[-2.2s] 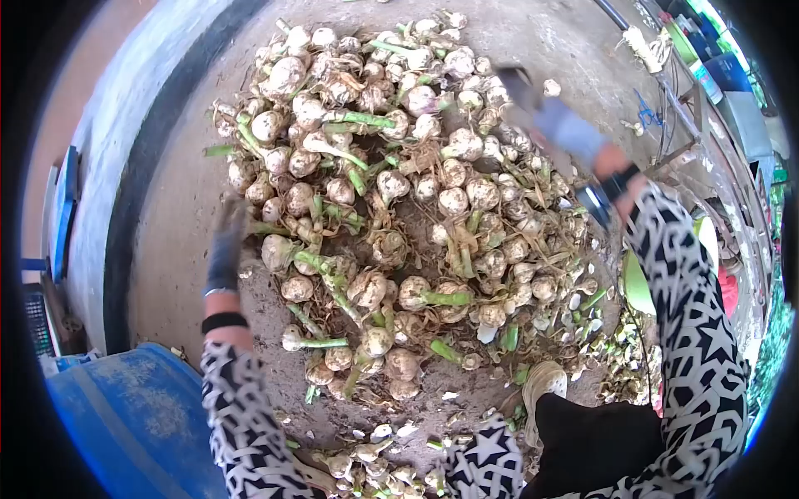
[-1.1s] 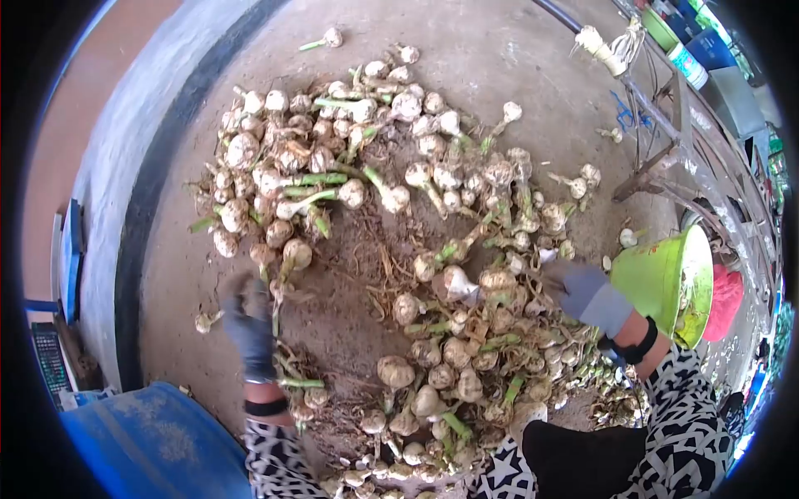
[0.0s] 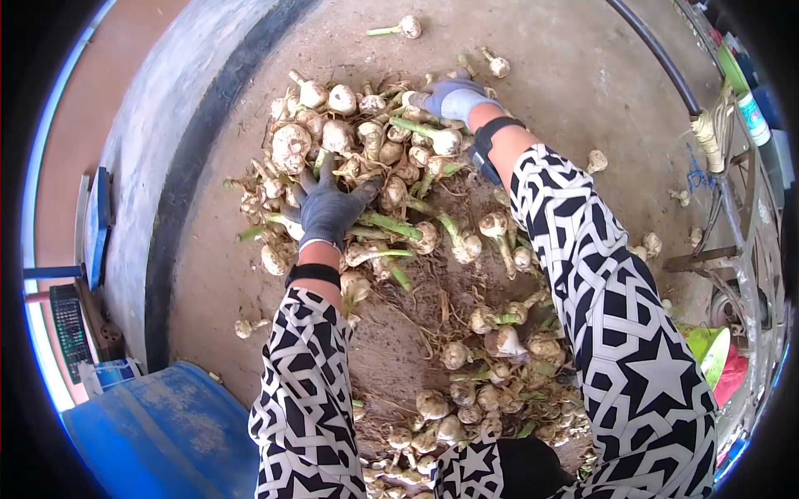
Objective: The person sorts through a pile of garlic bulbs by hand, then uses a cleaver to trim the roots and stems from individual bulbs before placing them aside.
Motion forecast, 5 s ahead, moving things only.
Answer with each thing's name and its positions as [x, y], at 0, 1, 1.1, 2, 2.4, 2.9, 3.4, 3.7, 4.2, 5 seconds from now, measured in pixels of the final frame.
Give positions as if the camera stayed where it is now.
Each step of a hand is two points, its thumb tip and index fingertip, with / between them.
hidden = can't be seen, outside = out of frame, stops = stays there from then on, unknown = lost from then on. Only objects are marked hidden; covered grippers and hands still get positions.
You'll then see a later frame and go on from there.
pile of garlic bulbs: [412, 237] [415, 347] [415, 347] [361, 248] [409, 274] [424, 280] [424, 280] [424, 280] [406, 276] [443, 330]
garlic bulb with green stem: [409, 26] [409, 26] [409, 26] [409, 26] [409, 26] [409, 26] [412, 35] [402, 89] hidden hidden
left hand: [371, 190]/[329, 158] [264, 319]/[260, 309] [259, 288]/[252, 283] [271, 283]/[261, 276] [265, 282]/[261, 274] [266, 281]/[263, 274] [266, 280]/[262, 272] [268, 283]/[262, 274] [272, 283]/[261, 274] [326, 329]/[322, 316]
right hand: [416, 97]/[433, 88] [466, 291]/[460, 270] [432, 267]/[428, 243] [275, 129]/[285, 117] [367, 244]/[369, 226] [445, 99]/[457, 98] [404, 36]/[409, 17] [369, 76]/[382, 65] [342, 350]/[366, 325] [353, 300]/[345, 296]

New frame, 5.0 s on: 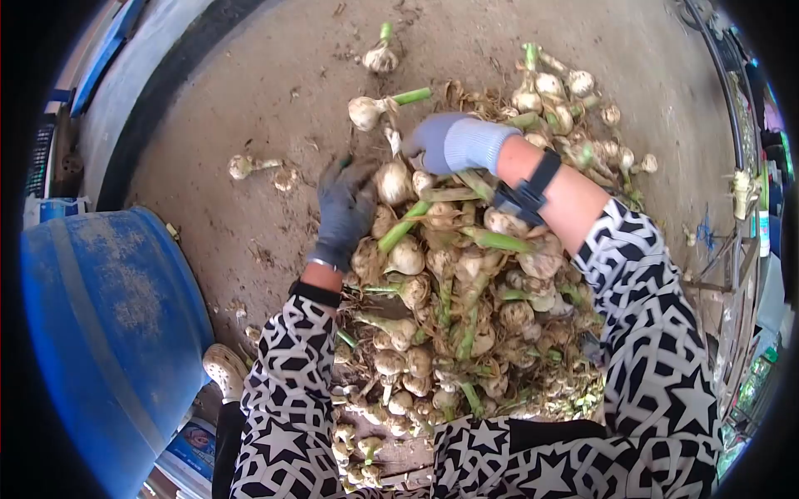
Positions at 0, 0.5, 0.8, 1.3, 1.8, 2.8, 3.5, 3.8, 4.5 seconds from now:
pile of garlic bulbs: [468, 249] [479, 257] [482, 274] [481, 259] [529, 233] [540, 262] [564, 253] [585, 310] [536, 252]
small garlic bulb: [240, 166] [260, 190] [272, 205] [334, 264] hidden hidden hidden hidden hidden
garlic bulb with short stem: [380, 59] [380, 59] [380, 59] [380, 59] [407, 47] hidden hidden hidden hidden
left hand: [370, 185]/[374, 167] [262, 202]/[246, 179] [290, 206]/[277, 188] [337, 245]/[338, 233] [423, 64]/[404, 33] [432, 192]/[437, 180] [466, 271]/[477, 256] [462, 279]/[463, 256] [463, 278]/[451, 251]
right hand: [424, 160]/[408, 157] [472, 251]/[452, 237] [499, 258]/[454, 250] [537, 235]/[516, 214] [544, 292]/[551, 248] [554, 317]/[561, 289] [530, 335]/[531, 322] [624, 383]/[627, 369] [624, 175]/[635, 143]

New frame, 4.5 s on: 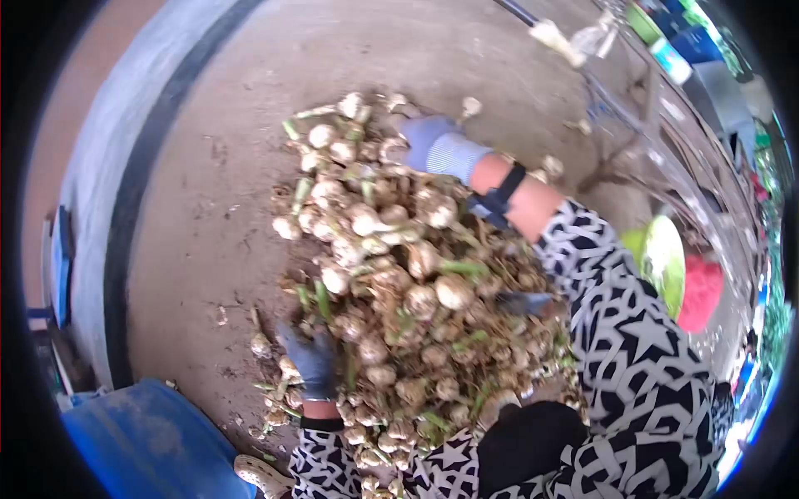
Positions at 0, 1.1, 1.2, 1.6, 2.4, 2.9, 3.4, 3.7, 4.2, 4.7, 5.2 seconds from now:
steel cleaver: [524, 303] [524, 303] [524, 303] [524, 303] [524, 303] [524, 303] [524, 303] [524, 303] [549, 293] [514, 468] [510, 472]
pile of garlic bulbs: [399, 262] [387, 306] [387, 304] [389, 325] [384, 334] [413, 349] stops
garlic bulb: hidden hidden hidden hidden hidden hidden hidden hidden [412, 489] [509, 464] [522, 462]
left hand: [317, 322]/[298, 309] [359, 365]/[335, 348] [374, 375]/[349, 360] [409, 417]/[383, 403] [387, 410]/[367, 384] [398, 487]/[399, 482] [404, 467]/[401, 460] [390, 437]/[396, 438] [426, 495]/[397, 482] [524, 482]/[492, 447] [536, 474]/[514, 455]
right hand: [392, 155]/[392, 119] [324, 292]/[317, 253] [350, 311]/[337, 271] [416, 361]/[416, 314] [408, 368]/[412, 312] [600, 445]/[606, 428] [571, 446]/[573, 430] [570, 406]/[575, 384] [564, 331]/[572, 309] [550, 466]/[555, 454] [546, 456]/[547, 445]

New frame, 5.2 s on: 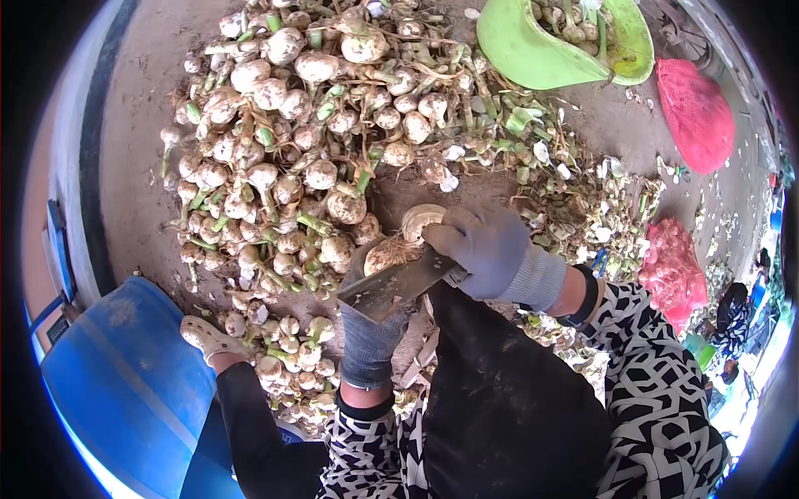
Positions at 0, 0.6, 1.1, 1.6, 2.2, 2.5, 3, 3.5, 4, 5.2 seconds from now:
steel cleaver: [393, 287] [416, 195] [441, 185] [360, 276] [476, 203] [422, 210] [497, 173] [399, 213] [468, 181] [389, 310]
garlic bulb: [391, 257] [405, 277] hidden hidden hidden hidden hidden hidden hidden hidden
large garlic bulb: hidden hidden hidden [349, 247] [423, 312] [405, 257] hidden hidden hidden hidden
garlic bulb: hidden hidden hidden hidden hidden hidden hidden [346, 294] [395, 273] hidden
left hand: [422, 287]/[377, 244] [419, 273]/[407, 244] [350, 271]/[315, 255] [379, 266]/[329, 226] [441, 326]/[404, 259] [417, 273]/[389, 225] [358, 313]/[344, 304] [362, 283]/[337, 276] [381, 265]/[372, 233] [418, 297]/[376, 251]
right hand: [445, 258]/[430, 227] [444, 242]/[432, 220] [455, 218]/[457, 205] [414, 257]/[401, 238] [465, 214]/[463, 208] [442, 256]/[436, 248] [492, 208]/[493, 196] [426, 239]/[426, 224] [471, 224]/[466, 208] [443, 275]/[419, 248]

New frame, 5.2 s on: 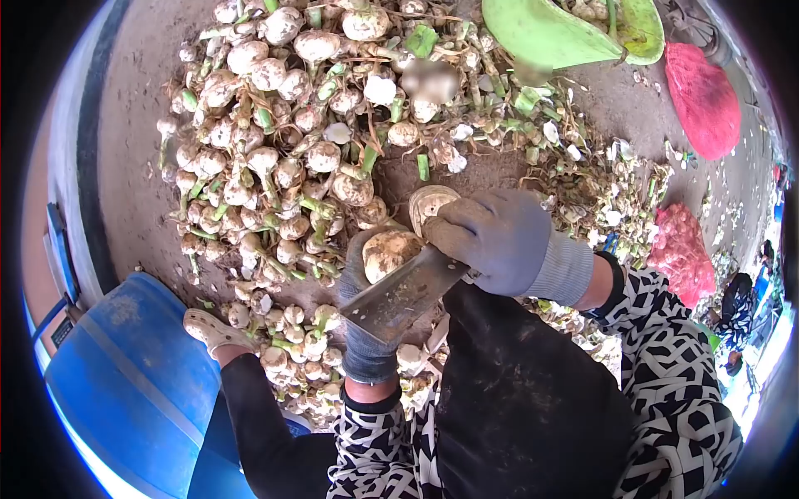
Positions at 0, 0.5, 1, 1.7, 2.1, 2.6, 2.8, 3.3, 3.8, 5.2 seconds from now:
steel cleaver: [399, 296] [454, 164] [392, 197] [348, 286] [368, 192] [429, 174] [407, 179] [311, 284] [396, 189] [305, 258]
garlic bulb: [391, 254] [359, 323] hidden hidden hidden hidden hidden hidden hidden hidden
garlic bulb: hidden hidden [291, 258] [342, 260] [372, 254] hidden hidden hidden hidden hidden
garlic bulb: hidden hidden hidden hidden hidden hidden [248, 248] [302, 257] [369, 292] hidden
left hand: [431, 282]/[384, 233] [352, 313]/[334, 300] [302, 276]/[292, 265] [371, 284]/[346, 269] [396, 276]/[358, 226] [298, 314]/[300, 307] [260, 257]/[236, 264] [329, 276]/[289, 241] [388, 300]/[356, 256] [280, 301]/[280, 279]
right hand: [457, 257]/[431, 228] [469, 186]/[474, 175] [419, 213]/[418, 204] [407, 251]/[375, 224] [407, 238]/[397, 224] [444, 203]/[446, 192] [429, 203]/[434, 190] [369, 249]/[345, 228] [421, 210]/[417, 197] [344, 255]/[339, 251]

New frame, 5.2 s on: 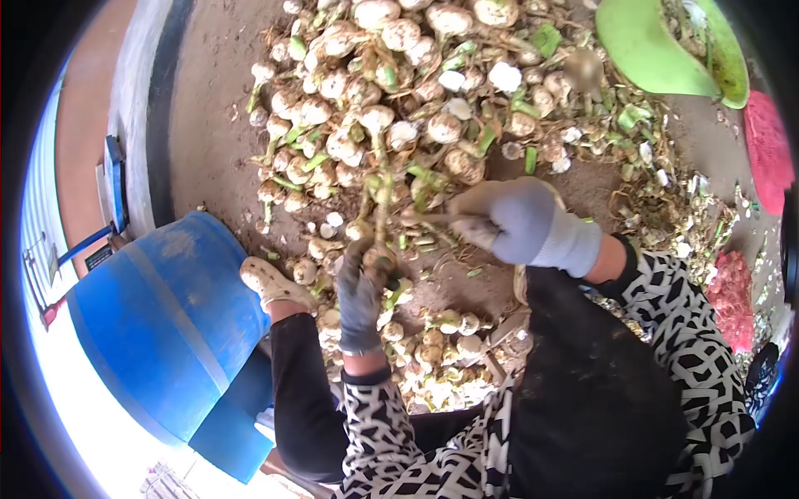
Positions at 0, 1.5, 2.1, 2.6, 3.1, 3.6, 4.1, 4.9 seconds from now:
steel cleaver: [427, 220] [495, 271] [528, 164] [437, 236] [524, 100] [503, 213] [496, 257] [551, 200]
garlic bulb: [378, 261] [487, 231] hidden hidden hidden hidden hidden hidden
garlic bulb: hidden hidden [362, 230] [431, 278] [489, 212] [478, 191] [482, 227] hidden
left hand: [377, 261]/[377, 240] [502, 262]/[471, 222] [372, 237]/[343, 221] [456, 276]/[429, 244] [533, 238]/[468, 165] [502, 239]/[449, 171] [505, 255]/[487, 226] [436, 231]/[408, 212]
right hand: [469, 224]/[465, 219] [545, 237]/[535, 199] [549, 186]/[548, 176] [491, 226]/[485, 222] [530, 183]/[508, 161] [554, 204]/[542, 175] [547, 220]/[534, 193] [546, 199]/[544, 190]

